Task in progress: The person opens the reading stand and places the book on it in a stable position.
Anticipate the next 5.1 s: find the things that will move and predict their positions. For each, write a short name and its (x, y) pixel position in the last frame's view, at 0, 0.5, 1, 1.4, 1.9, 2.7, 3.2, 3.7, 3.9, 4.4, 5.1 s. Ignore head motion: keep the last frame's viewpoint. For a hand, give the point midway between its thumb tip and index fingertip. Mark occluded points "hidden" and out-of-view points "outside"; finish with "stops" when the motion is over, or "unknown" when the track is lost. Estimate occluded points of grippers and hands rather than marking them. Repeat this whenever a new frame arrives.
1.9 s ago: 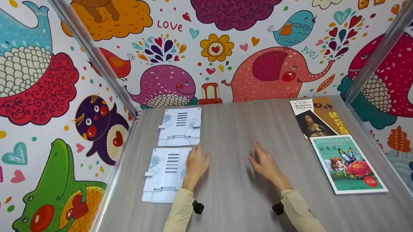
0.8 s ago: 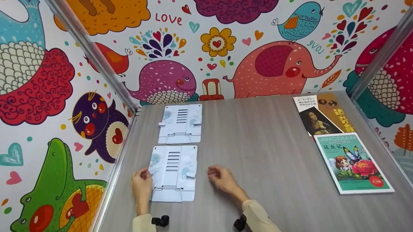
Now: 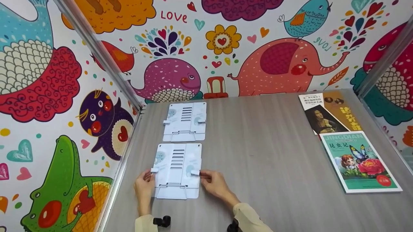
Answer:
white folding reading stand: (177, 169) (186, 171) (199, 170) (212, 169) (229, 167) (251, 164) (258, 162) (260, 161) (259, 161) (259, 161) (256, 160)
left hand: (151, 176) (159, 177) (171, 177) (184, 173) (200, 171) (222, 167) (229, 165) (230, 165) (229, 164) (230, 155) (230, 156)
right hand: (200, 179) (209, 178) (222, 177) (235, 175) (253, 172) (276, 171) (283, 170) (285, 169) (286, 173) (277, 184) (274, 183)

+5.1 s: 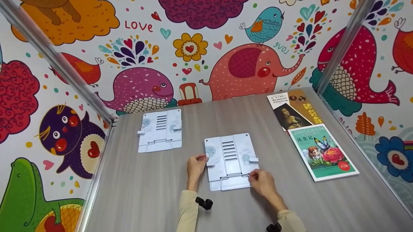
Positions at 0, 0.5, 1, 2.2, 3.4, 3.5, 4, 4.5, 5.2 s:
right hand: (251, 181) (249, 181) (250, 182) (251, 183) (251, 183) (250, 183) (250, 183) (250, 184) (280, 171)

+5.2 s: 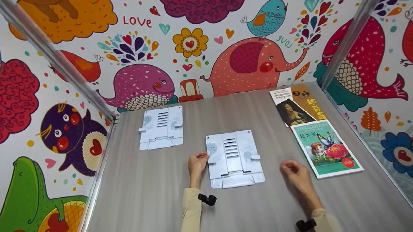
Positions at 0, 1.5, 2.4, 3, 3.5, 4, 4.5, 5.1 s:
white folding reading stand: (232, 158) (232, 157) (233, 156) (234, 153) (234, 155) (235, 161) (236, 166) (237, 169)
left hand: (208, 158) (208, 158) (208, 157) (206, 152) (203, 148) (203, 150) (204, 160) (204, 167)
right hand: (283, 168) (290, 161) (258, 152) (260, 144) (262, 142) (265, 142) (268, 152) (271, 159)

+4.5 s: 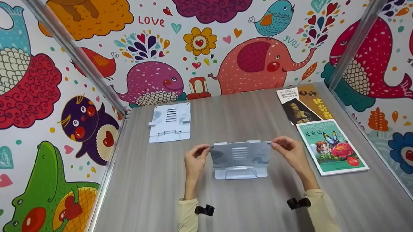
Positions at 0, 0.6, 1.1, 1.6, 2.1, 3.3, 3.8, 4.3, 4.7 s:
left hand: (209, 151) (209, 158) (209, 162) (210, 168) (210, 166) (210, 142) (212, 136) (215, 132) (219, 131)
right hand: (272, 146) (274, 153) (275, 158) (274, 161) (272, 161) (264, 169) (255, 173) (246, 173) (238, 174)

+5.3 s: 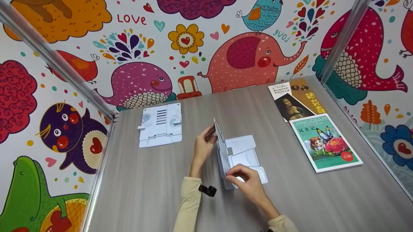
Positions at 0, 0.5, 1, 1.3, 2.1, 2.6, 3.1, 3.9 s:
white folding reading stand: (226, 157) (227, 159) (228, 159) (228, 159) (228, 159) (232, 156) (238, 152) (242, 152)
left hand: (215, 135) (219, 170) (226, 171) (226, 171) (226, 169) (234, 167) (247, 165) (253, 166)
right hand: (227, 179) (245, 172) (249, 169) (248, 170) (248, 168) (250, 166) (252, 164) (254, 164)

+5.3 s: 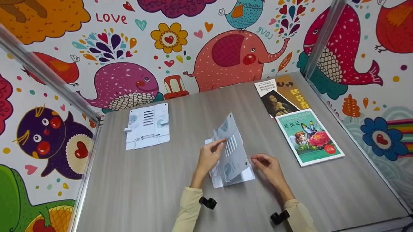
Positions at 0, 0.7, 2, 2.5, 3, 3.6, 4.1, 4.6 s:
white folding reading stand: (229, 151) (230, 150) (229, 149) (228, 148) (227, 147) (225, 145) (223, 144) (221, 143)
left hand: (224, 144) (222, 126) (221, 127) (210, 130) (206, 132) (202, 135) (198, 138) (195, 141)
right hand: (251, 163) (237, 182) (232, 183) (243, 176) (246, 171) (250, 165) (250, 158) (249, 153)

